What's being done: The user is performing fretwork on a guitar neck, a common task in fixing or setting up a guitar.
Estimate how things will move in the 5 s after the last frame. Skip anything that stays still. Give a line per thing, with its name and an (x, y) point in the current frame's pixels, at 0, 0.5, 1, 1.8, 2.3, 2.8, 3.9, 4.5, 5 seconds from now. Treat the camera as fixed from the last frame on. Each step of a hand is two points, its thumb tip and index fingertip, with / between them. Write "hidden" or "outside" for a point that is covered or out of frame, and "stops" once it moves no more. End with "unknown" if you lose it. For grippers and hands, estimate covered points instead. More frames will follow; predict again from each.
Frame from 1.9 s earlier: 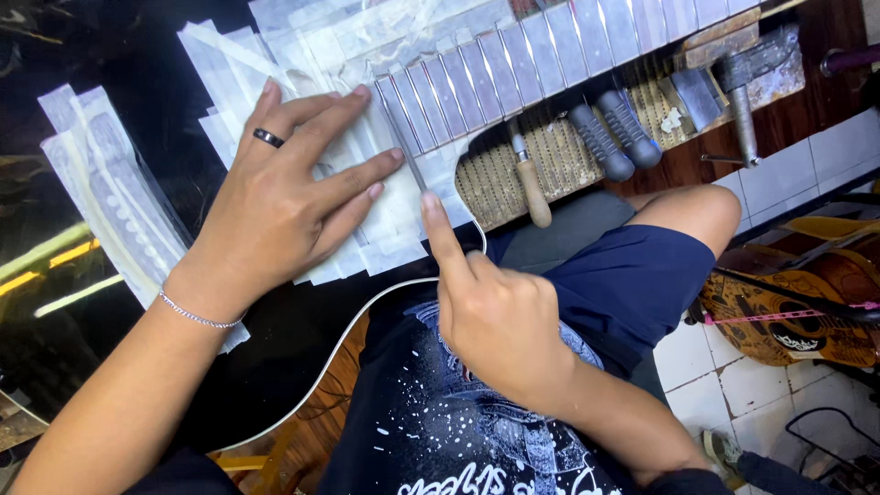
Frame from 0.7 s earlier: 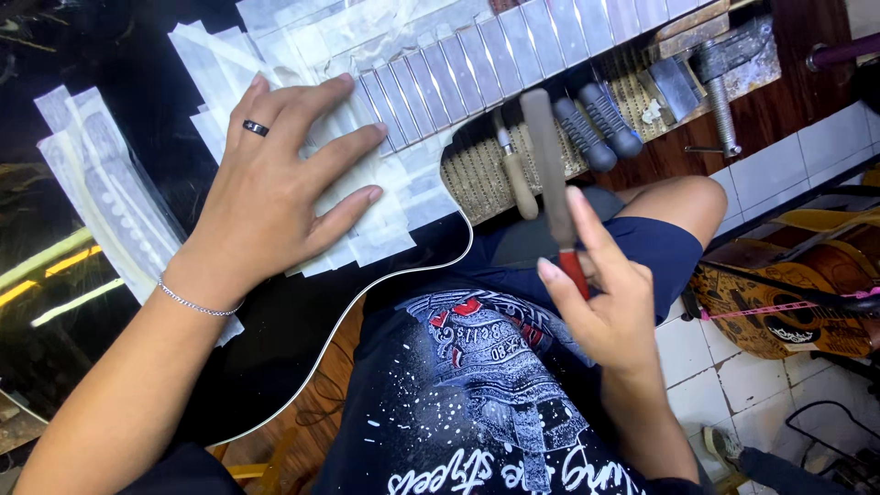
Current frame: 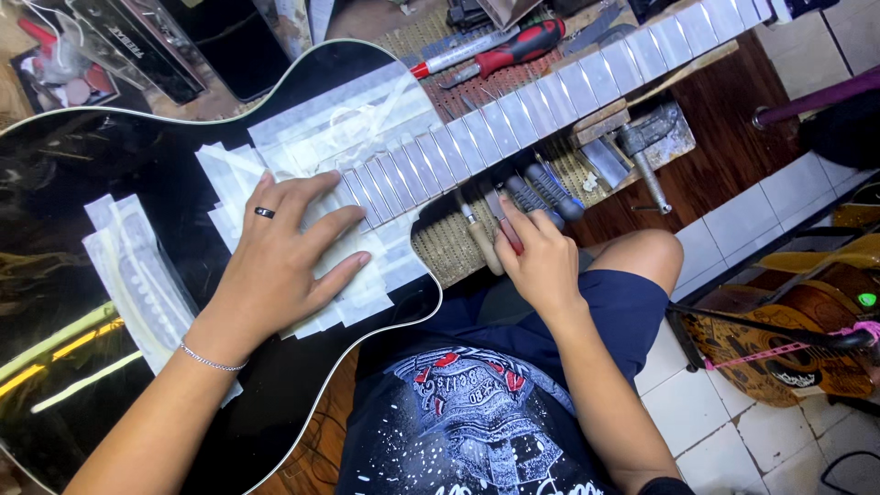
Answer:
red-handled flat fret file: (503, 223) (502, 224) (508, 223) (444, 246) (404, 234) (381, 200) (406, 238) (413, 219) (401, 234)
left hand: (362, 257)/(359, 214) (359, 252)/(358, 217) (362, 246)/(359, 210) (361, 243)/(371, 199) (356, 242)/(365, 189) stops
right hand: (501, 233)/(503, 200) (502, 246)/(510, 213) (506, 238)/(509, 203) (462, 310)/(459, 238) (430, 312)/(413, 244) (417, 282)/(391, 214) (442, 318)/(415, 254) (443, 291)/(425, 235) (433, 304)/(408, 249)

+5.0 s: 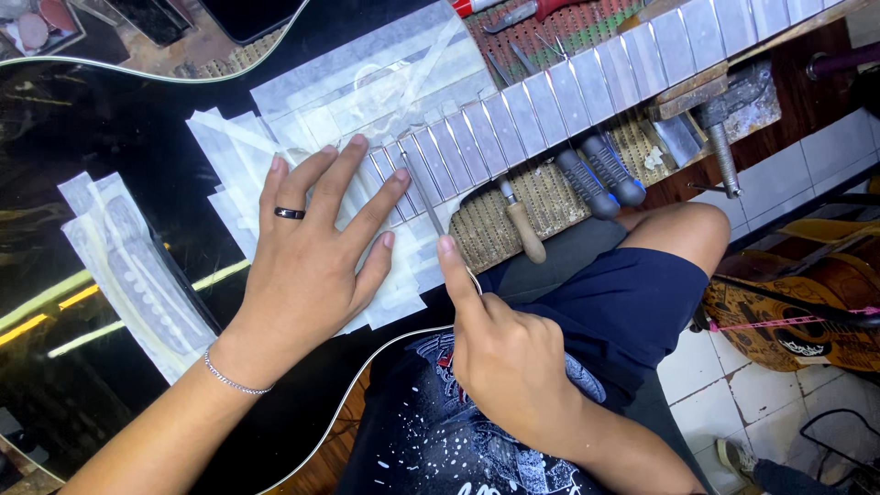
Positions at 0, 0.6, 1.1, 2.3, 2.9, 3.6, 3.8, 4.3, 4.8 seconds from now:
red-handled flat fret file: (437, 227) (454, 188) (444, 232) (469, 263) (488, 260) (479, 227) (464, 201) stops
left hand: (387, 235)/(401, 175) (389, 230)/(404, 174) (388, 234)/(403, 178) (386, 239)/(401, 208) (399, 246)/(422, 208) (419, 227)/(423, 164) (424, 208)/(424, 146) stops
right hand: (471, 307)/(447, 248) (475, 276)/(471, 207) (469, 312)/(455, 249) (496, 333)/(483, 279) (511, 325)/(502, 274) (500, 303)/(493, 246) (490, 287)/(479, 219) (491, 291)/(469, 225) (489, 295)/(471, 228)

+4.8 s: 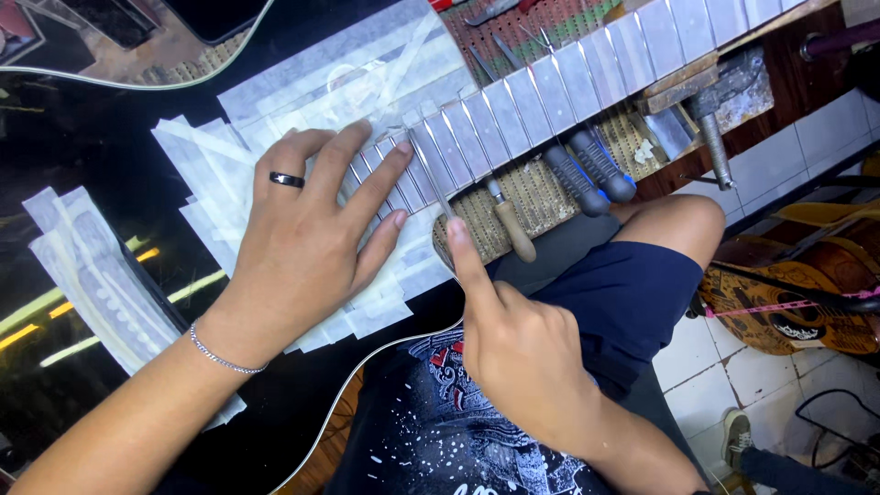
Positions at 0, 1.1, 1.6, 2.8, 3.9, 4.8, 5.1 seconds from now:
red-handled flat fret file: (447, 209) (436, 134) (454, 210) (453, 206) (448, 153) (446, 194) (459, 173)
right hand: (478, 299)/(457, 231) (461, 231)/(452, 147) (481, 294)/(467, 228) (483, 293)/(468, 225) (476, 252)/(465, 165) (476, 281)/(456, 216) (484, 260)/(477, 184)

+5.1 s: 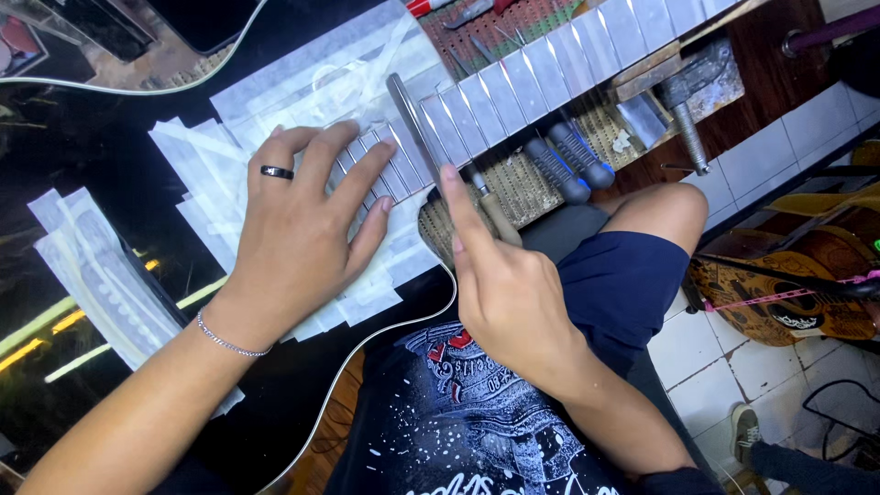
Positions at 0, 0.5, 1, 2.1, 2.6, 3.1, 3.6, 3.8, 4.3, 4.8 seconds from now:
red-handled flat fret file: (435, 166) (427, 190) (438, 160) (532, 244) (453, 241) (423, 204) (441, 229) (422, 199) (456, 231) (450, 239)
left hand: (385, 197)/(384, 146) (386, 198)/(385, 147) (382, 195)/(383, 145) (398, 200)/(405, 183) (395, 206)/(407, 186) (392, 207)/(400, 188) (394, 207)/(402, 188) (394, 212)/(404, 191) (391, 201)/(405, 183) (390, 202)/(402, 182)
right hand: (462, 247)/(451, 175) (458, 269)/(437, 206) (465, 243)/(458, 167) (543, 294)/(545, 245) (481, 306)/(468, 253) (454, 286)/(433, 223) (476, 305)/(453, 249) (455, 282)/(434, 218) (487, 302)/(469, 249) (476, 306)/(460, 254)

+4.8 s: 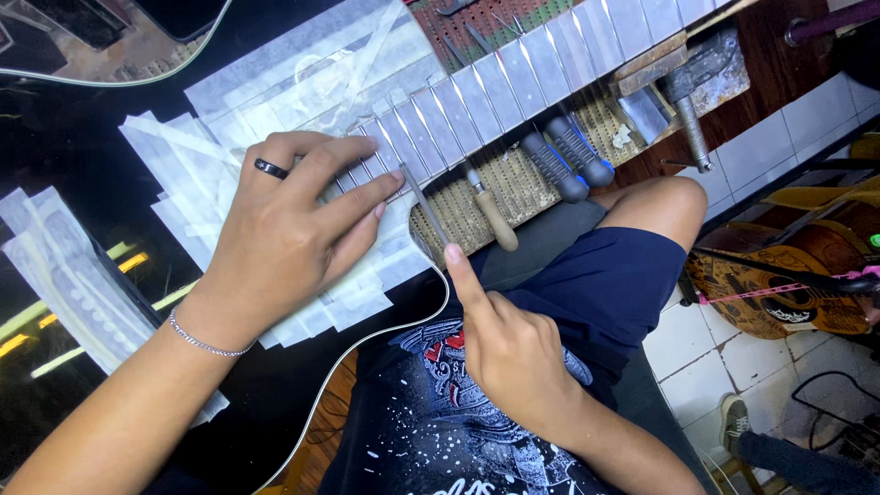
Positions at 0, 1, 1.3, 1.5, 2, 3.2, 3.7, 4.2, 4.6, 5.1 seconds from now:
red-handled flat fret file: (444, 238) (453, 237) (425, 208) (443, 237) (452, 233) (421, 223) (463, 207) (527, 196) (513, 162) (539, 179)
left hand: (380, 201)/(393, 180) (379, 212)/(404, 184) (382, 214)/(399, 188) (378, 210)/(401, 186) (369, 211)/(391, 189) (365, 212)/(379, 192) (365, 210)/(382, 190) (363, 191)/(375, 164) stops
right hand: (471, 307)/(454, 255) (479, 306)/(466, 252) (459, 284)/(435, 229) (474, 310)/(454, 258) (475, 303)/(467, 243) (454, 302)/(430, 244) (482, 292)/(480, 227) (540, 249)/(539, 204) (514, 199)/(512, 159) (508, 210)/(526, 167)

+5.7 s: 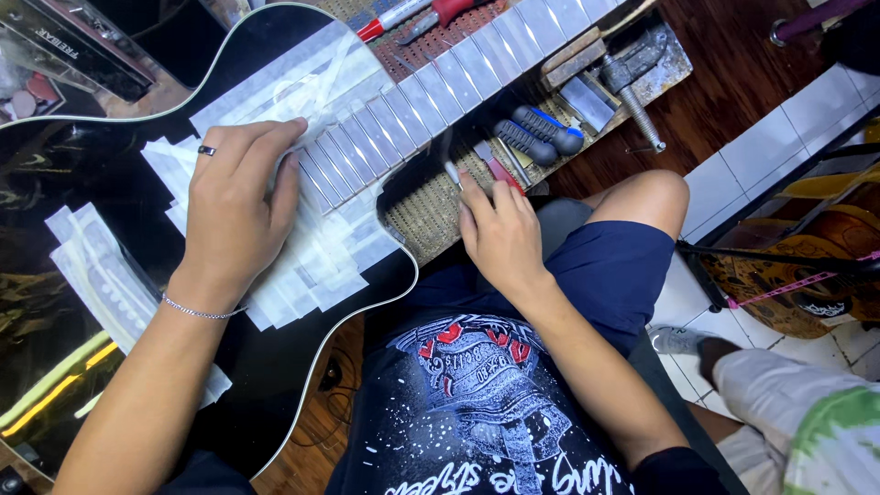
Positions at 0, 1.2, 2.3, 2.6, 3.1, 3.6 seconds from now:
wooden-handled bent fret file: (458, 180) (417, 264) (432, 289) (516, 281) (473, 202) (467, 179)
left hand: (287, 155)/(302, 124) (305, 215)/(306, 187) (293, 222)/(312, 197) (296, 223)/(304, 200) (315, 227)/(330, 195) outside
right hand: (465, 203)/(461, 175) (431, 323)/(430, 267) (446, 340)/(445, 290) (507, 324)/(528, 281) (478, 229)/(473, 199) (470, 221)/(472, 177)

